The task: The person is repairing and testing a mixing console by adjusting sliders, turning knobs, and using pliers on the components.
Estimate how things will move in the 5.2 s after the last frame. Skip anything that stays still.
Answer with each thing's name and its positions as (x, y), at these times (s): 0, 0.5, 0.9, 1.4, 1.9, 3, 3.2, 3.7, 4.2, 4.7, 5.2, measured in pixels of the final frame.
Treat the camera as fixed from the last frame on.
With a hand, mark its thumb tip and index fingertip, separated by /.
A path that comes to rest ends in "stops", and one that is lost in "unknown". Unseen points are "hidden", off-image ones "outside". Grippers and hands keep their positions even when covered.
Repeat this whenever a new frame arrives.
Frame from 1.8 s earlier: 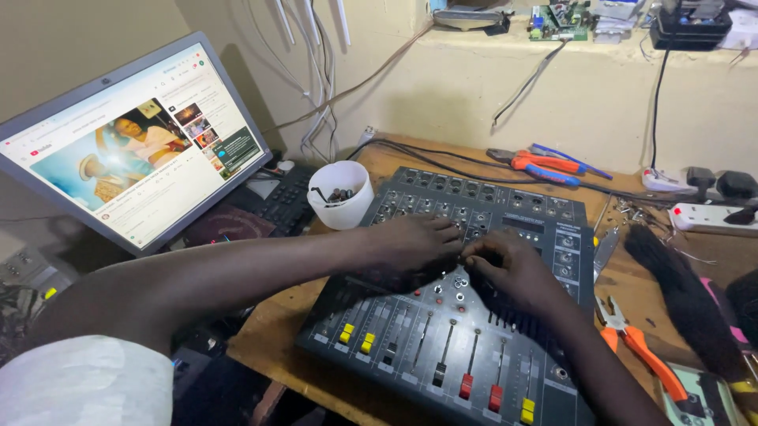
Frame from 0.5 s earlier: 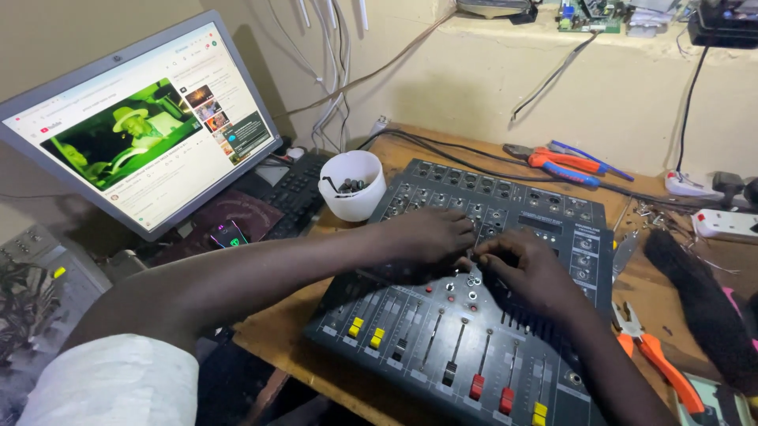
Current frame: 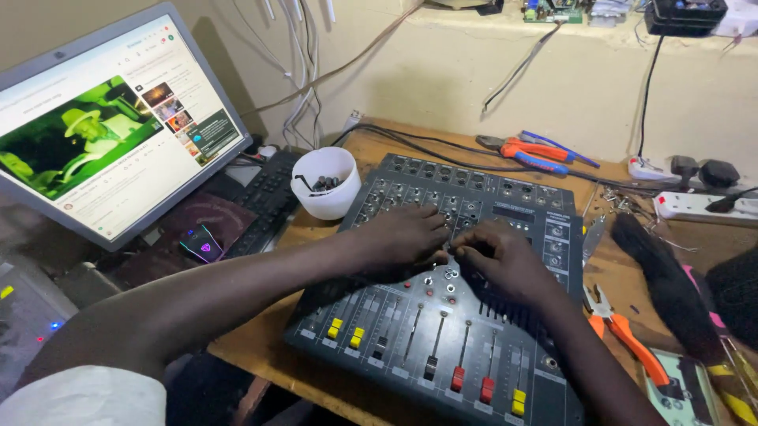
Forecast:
left hand: (443, 256)/(439, 240) (441, 257)/(437, 240) (440, 255)/(439, 239) (439, 259)/(440, 243) (431, 255)/(439, 240) (448, 253)/(440, 237) (448, 242)/(436, 232) (432, 240)/(433, 238) (423, 242)/(434, 240) stops
right hand: (459, 251)/(455, 250) (461, 252)/(455, 250) (461, 251)/(457, 249) (460, 253)/(456, 250) (460, 254)/(458, 250) (461, 252)/(457, 249) (460, 252)/(456, 248) (460, 251)/(454, 240) (455, 256)/(447, 237) (463, 251)/(450, 235) (450, 271)/(446, 259)

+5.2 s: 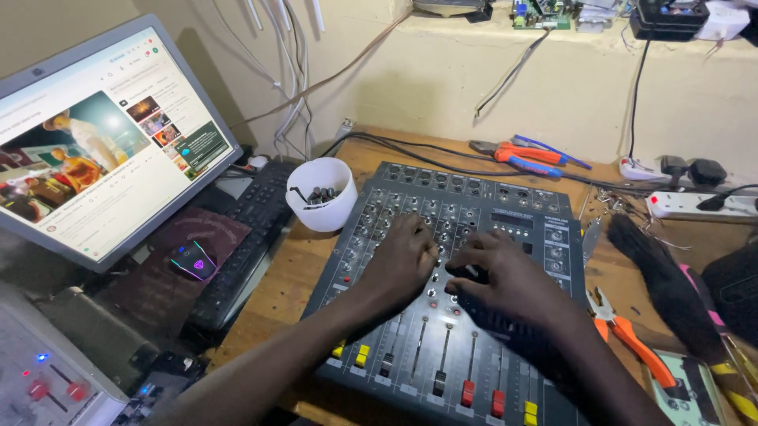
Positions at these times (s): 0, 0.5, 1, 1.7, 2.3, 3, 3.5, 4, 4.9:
left hand: (423, 258)/(430, 262) (414, 238)/(426, 231) (382, 194)/(398, 198) (439, 264)/(441, 250) (443, 269)/(441, 251) (457, 263)/(464, 252) (439, 271)/(449, 263) (435, 276)/(439, 265) (451, 253)/(436, 245)
right hand: (452, 284)/(448, 272) (462, 277)/(467, 271) (533, 216)/(519, 216) (487, 273)/(484, 263) (487, 283)/(488, 278) (744, 380)/(706, 372) (725, 388)/(684, 380) (662, 304)/(641, 296) (465, 244)/(457, 238)

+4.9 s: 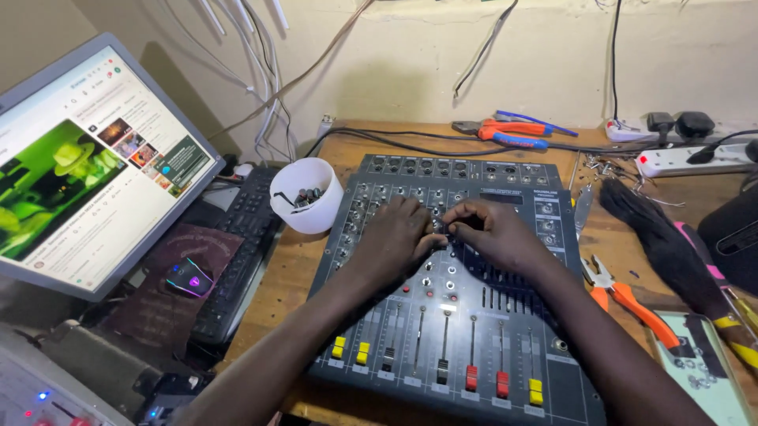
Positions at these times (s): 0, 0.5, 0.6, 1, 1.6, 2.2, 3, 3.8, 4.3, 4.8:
left hand: (440, 242)/(425, 235) (442, 242)/(430, 236) (437, 244)/(430, 239) (441, 242)/(432, 236) (435, 244)/(429, 238) (433, 243)/(428, 239) (434, 241)/(427, 237) (442, 247)/(428, 235) (440, 241)/(423, 238) (464, 211)/(462, 212)
right hand: (452, 231)/(444, 226) (453, 231)/(445, 228) (453, 230)/(444, 228) (452, 230)/(444, 228) (450, 232)/(442, 228) (451, 232)/(442, 229) (450, 233)/(443, 229) (451, 233)/(442, 229) (450, 232)/(443, 228) (466, 219)/(462, 223)

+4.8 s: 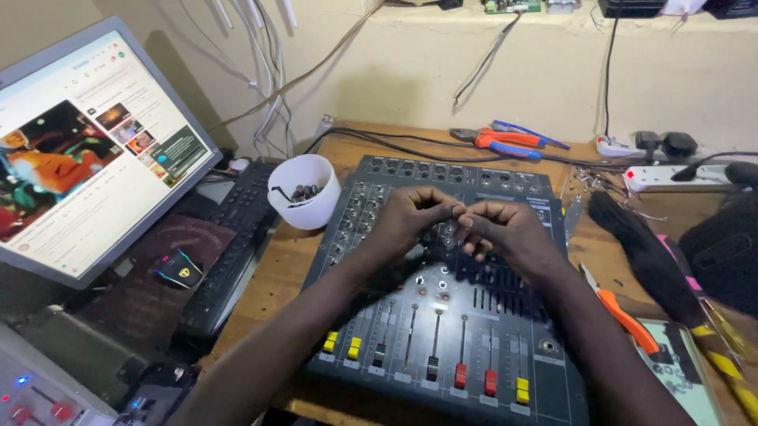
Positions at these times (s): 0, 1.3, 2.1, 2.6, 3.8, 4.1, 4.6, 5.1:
left hand: (461, 211)/(458, 211) (434, 232)/(429, 221) (434, 232)/(430, 217) (440, 233)/(434, 216) (433, 234)/(424, 219) (432, 233)/(424, 224) (434, 230)/(428, 224) (433, 226)/(434, 216)
right hand: (462, 219)/(457, 223) (481, 213)/(481, 210) (461, 214)/(455, 209) (460, 215)/(454, 210) (461, 216)/(457, 212) stops

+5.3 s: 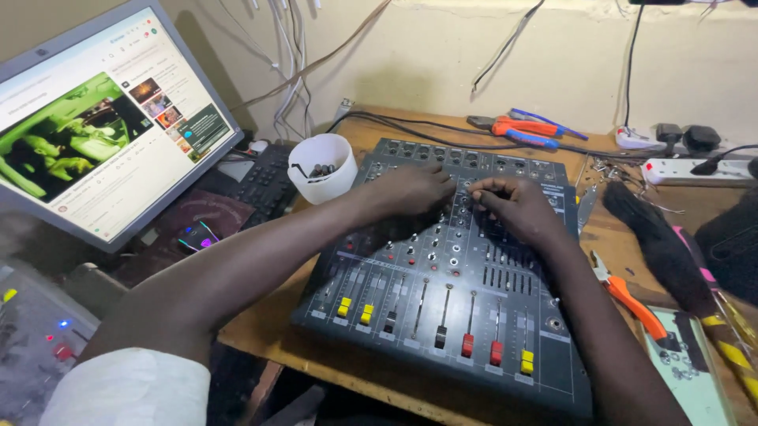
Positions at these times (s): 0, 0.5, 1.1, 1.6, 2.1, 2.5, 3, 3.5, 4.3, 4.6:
left hand: (446, 204)/(444, 193) (445, 200)/(448, 191) (450, 186)/(447, 185) (431, 173)/(430, 166) (435, 180)/(429, 168) (437, 180)/(429, 169) (436, 180)/(429, 171) (432, 179)/(428, 167) (441, 209)/(445, 205) (443, 206)/(441, 200)
right hand: (474, 195)/(469, 191) (475, 196)/(469, 193) (454, 205)/(454, 205) (436, 204)/(449, 200) (429, 203)/(450, 204) (427, 202)/(445, 202) (434, 202)/(445, 200) (440, 209)/(433, 205) (481, 189)/(473, 176) (481, 189)/(476, 179)

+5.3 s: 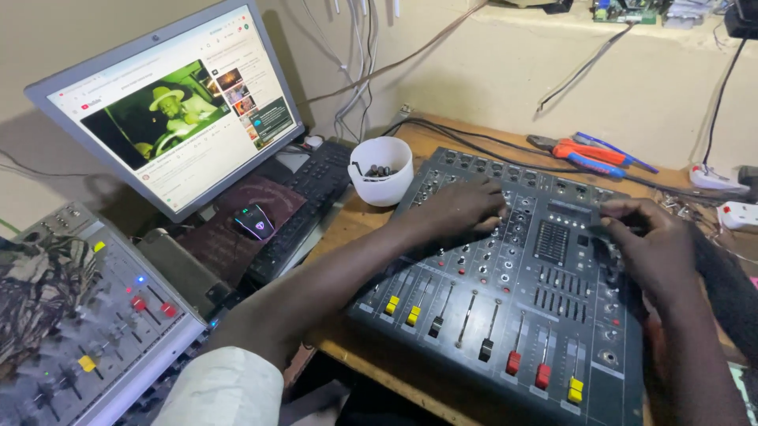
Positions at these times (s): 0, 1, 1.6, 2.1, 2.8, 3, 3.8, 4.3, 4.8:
orange-handled combination pliers: (646, 314) (659, 326) (674, 268) (646, 241) (649, 240) (649, 241) (660, 245) (665, 246) (667, 245)
left hand: (502, 217)/(499, 216) (509, 226)/(496, 214) (506, 226)/(501, 216) (496, 217)/(498, 216) (514, 219)/(497, 225) (513, 229)/(500, 232) (513, 229)/(489, 226) (510, 231)/(500, 210) (517, 170)/(502, 177)
right hand: (605, 224)/(603, 210) (638, 336)/(674, 316) (660, 271)/(672, 288) (644, 240)/(647, 238) (642, 241)/(632, 240) (641, 240)/(633, 238) (650, 244)/(641, 240) (648, 246)/(638, 243) (654, 250)/(640, 246)

